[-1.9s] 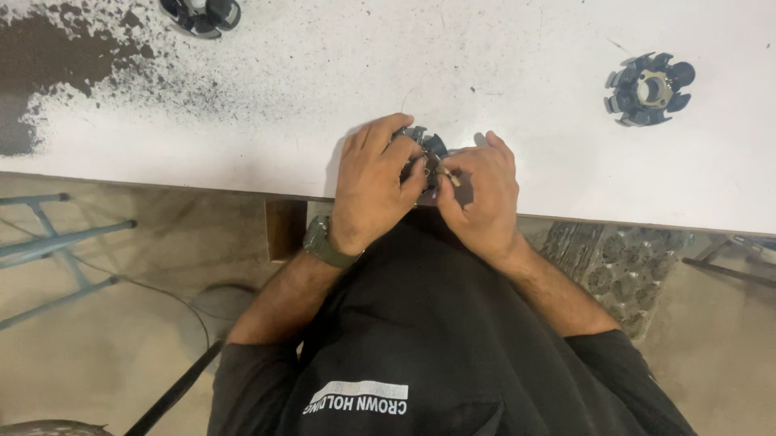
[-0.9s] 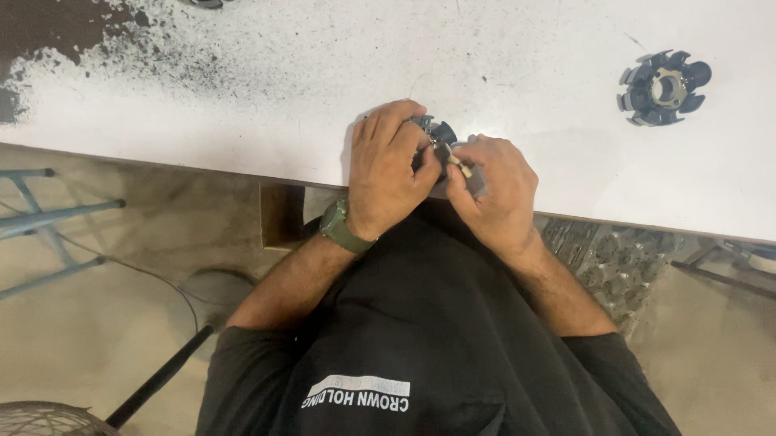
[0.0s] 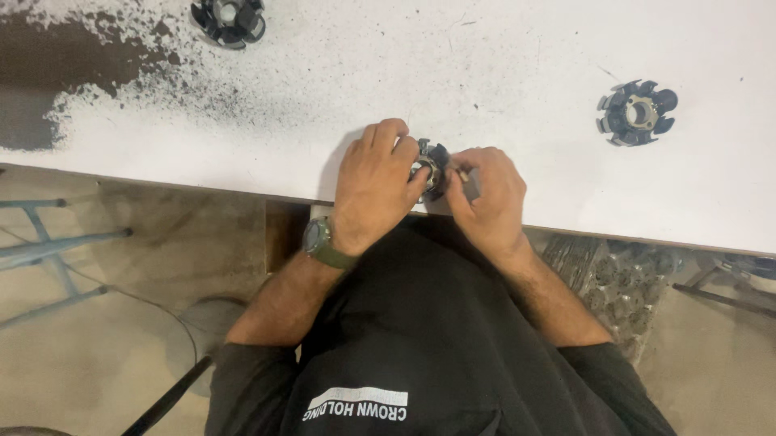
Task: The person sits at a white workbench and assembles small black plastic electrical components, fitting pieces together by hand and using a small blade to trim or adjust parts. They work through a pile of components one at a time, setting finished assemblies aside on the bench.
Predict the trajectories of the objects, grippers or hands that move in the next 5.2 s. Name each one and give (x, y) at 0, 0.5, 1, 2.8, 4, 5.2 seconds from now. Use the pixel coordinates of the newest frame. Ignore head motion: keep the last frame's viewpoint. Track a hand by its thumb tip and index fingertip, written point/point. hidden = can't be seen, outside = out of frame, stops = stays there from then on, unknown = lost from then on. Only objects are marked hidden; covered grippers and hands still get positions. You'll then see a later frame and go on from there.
small blade with taped handle: (460, 173) (458, 169) (454, 166) (581, 122) (462, 190) (461, 195)
black round stator with metal hub: (422, 170) (423, 169) (427, 172) (561, 131) (578, 130) (578, 130)
black round stator with metal hub: (228, 16) (228, 16) (228, 16) (202, 7) (438, 178) (436, 179)
left hand: (421, 171)/(409, 154) (418, 160)/(415, 141) (420, 166)/(423, 150) (281, 9)/outside (433, 189)/(429, 165) (433, 183)/(428, 176)
right hand: (453, 170)/(460, 160) (448, 169)/(453, 158) (448, 167)/(452, 153) (573, 129)/(585, 121) (461, 193)/(470, 183) (455, 196)/(459, 184)

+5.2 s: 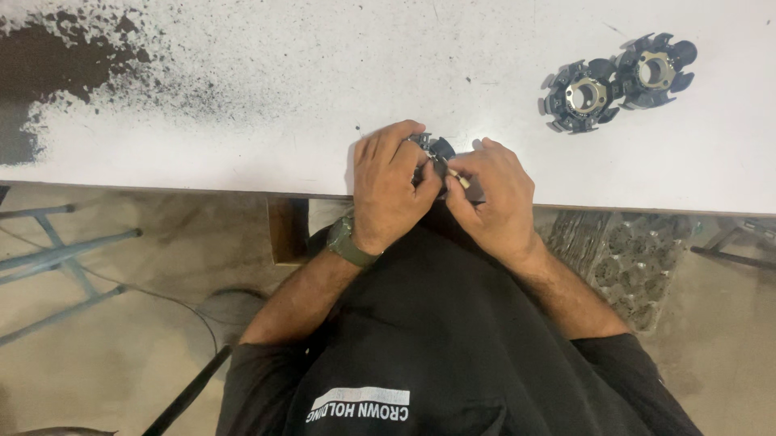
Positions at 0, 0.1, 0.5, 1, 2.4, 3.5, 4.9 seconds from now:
small blade with taped handle: (457, 177) (458, 179) (455, 178) (458, 164) (453, 170) hidden (570, 140)
left hand: (428, 166)/(422, 160) (427, 166)/(421, 160) (425, 164)/(418, 159) (412, 149)/(409, 136) (410, 155)/(409, 140) (406, 156)/(404, 147) (357, 125)/(303, 72)
right hand: (451, 178)/(455, 166) (451, 178)/(455, 166) (449, 177)/(450, 166) (451, 163)/(456, 154) (445, 169)/(447, 158) (440, 170)/(431, 160) (566, 145)/(582, 135)

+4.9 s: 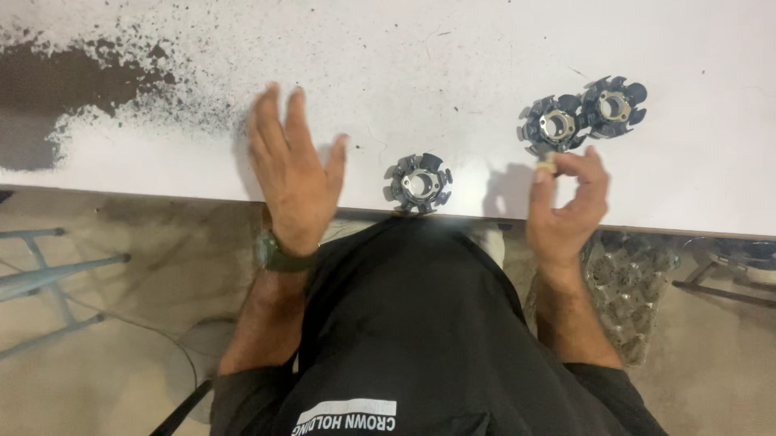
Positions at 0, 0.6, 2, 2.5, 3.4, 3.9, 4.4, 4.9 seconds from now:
small blade with taped handle: (547, 162) (678, 170) outside (767, 277) (388, 68) (357, 133) (374, 130) (385, 124)
black round stator with metal hub: (554, 126) (570, 108) hidden hidden hidden hidden hidden hidden
black round stator with metal hub: (418, 184) (574, 134) (764, 226) hidden hidden hidden hidden hidden
left hand: (358, 145)/(313, 96) (580, 165)/(606, 85) (720, 267)/outside (655, 243)/(717, 191) unknown
right hand: (544, 167)/(557, 158) (680, 174)/(700, 170) outside (771, 279)/outside (391, 95)/(381, 92) (360, 167)/(351, 145) (369, 155)/(360, 132) (382, 146)/(372, 124)

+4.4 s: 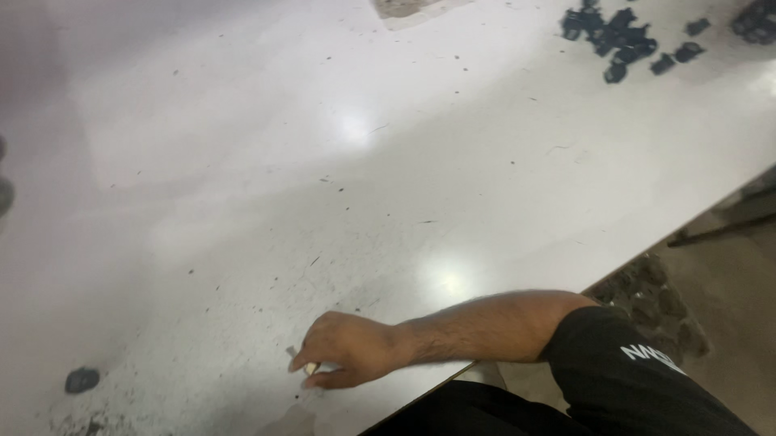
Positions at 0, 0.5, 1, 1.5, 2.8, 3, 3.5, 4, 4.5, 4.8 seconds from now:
small blade with taped handle: (306, 363) (310, 356) (313, 345) (291, 337) (376, 334) (378, 339) (380, 343) (388, 345) (407, 385) (404, 386)
small black coil bobbin: (81, 380) (81, 380) (81, 380) (163, 365) (372, 375) (373, 376) (375, 377) (380, 374) stops
left hand: (261, 421)/(245, 417) (410, 435)/(395, 423) (106, 427)/(54, 425) (190, 363)/(170, 349) (389, 382)/(363, 371) (390, 382)/(362, 372) (385, 409)/(357, 393) (371, 389)/(364, 386) (378, 391)/(367, 383) (381, 391)/(371, 385)
right hand: (312, 389)/(295, 373) (317, 377)/(300, 364) (322, 361)/(308, 351) (315, 344)/(297, 341) (393, 357)/(378, 347) (396, 361)/(381, 351) (392, 398)/(378, 357) (386, 390)/(387, 358) (408, 391)/(410, 377) (402, 389)/(399, 382)

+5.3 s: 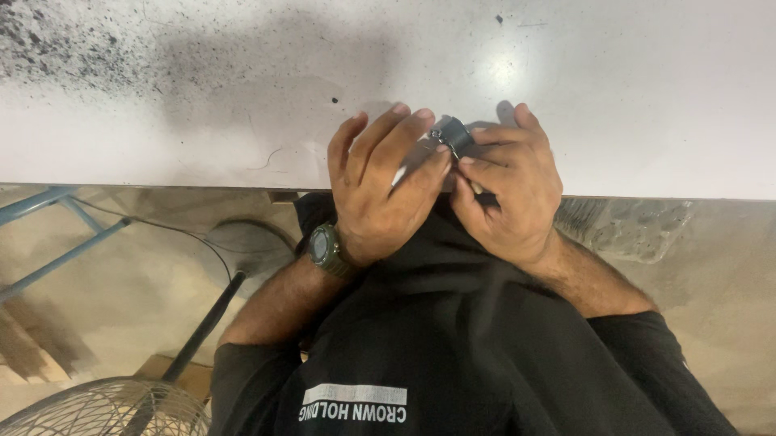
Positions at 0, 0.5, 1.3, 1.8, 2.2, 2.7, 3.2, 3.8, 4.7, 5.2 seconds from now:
small blade with taped handle: (462, 165) (461, 174) (468, 171) (468, 171) (462, 165) (490, 151) (475, 97) (463, 106) (486, 174) (633, 62)
small black coil bobbin: (452, 136) (452, 132) (451, 132) (451, 134) (450, 135) (447, 133) (447, 133) (442, 148) (469, 137) (600, 12)
left hand: (445, 157)/(441, 150) (436, 153)/(431, 146) (441, 157)/(438, 150) (435, 152)/(430, 143) (437, 153)/(435, 142) (417, 154)/(409, 138) (421, 142)/(416, 140) (424, 144)/(420, 139) (450, 155)/(436, 152) (419, 118)/(414, 107)
right hand: (455, 169)/(467, 166) (460, 181)/(468, 183) (461, 167)/(471, 166) (462, 170)/(472, 170) (467, 167)/(471, 175) (484, 156)/(479, 156) (442, 146)/(463, 117) (432, 159)/(450, 127) (477, 161)/(483, 158) (611, 71)/(630, 56)

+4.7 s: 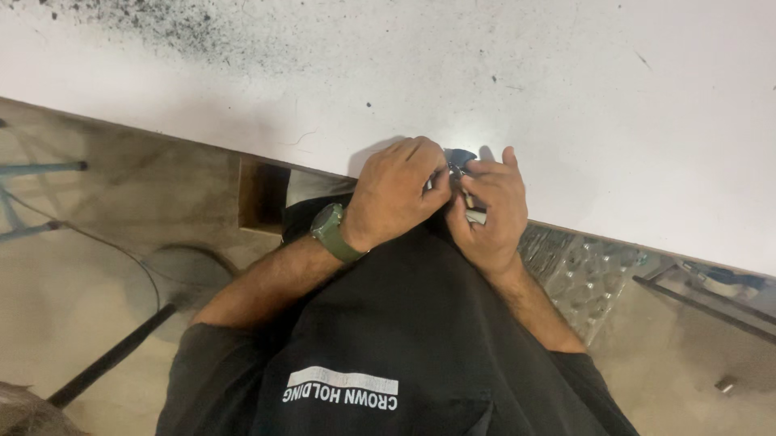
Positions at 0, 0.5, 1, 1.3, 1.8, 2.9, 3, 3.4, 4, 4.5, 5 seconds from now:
small blade with taped handle: (467, 197) (576, 130) (569, 137) (542, 129) (471, 133) (474, 143) (471, 143) (486, 131) (481, 157) (466, 187) (456, 199)
small black coil bobbin: (458, 163) (555, 100) outside outside outside outside outside outside outside outside hidden
small black coil bobbin: hidden hidden hidden (304, 27) (447, 157) (453, 159) (452, 161) (455, 158) (453, 157) (454, 160) (454, 153)
left hand: (442, 175)/(432, 169) (426, 137)/(423, 127) unknown
right hand: (459, 188)/(467, 181) (561, 136)/(574, 124) (567, 150)/(577, 137) (540, 161)/(532, 142) (439, 172)/(459, 142) (436, 169)/(464, 153) (436, 169)/(465, 153) (452, 177)/(469, 144) (475, 168)/(495, 149) (457, 185)/(471, 177) (449, 196)/(462, 193)

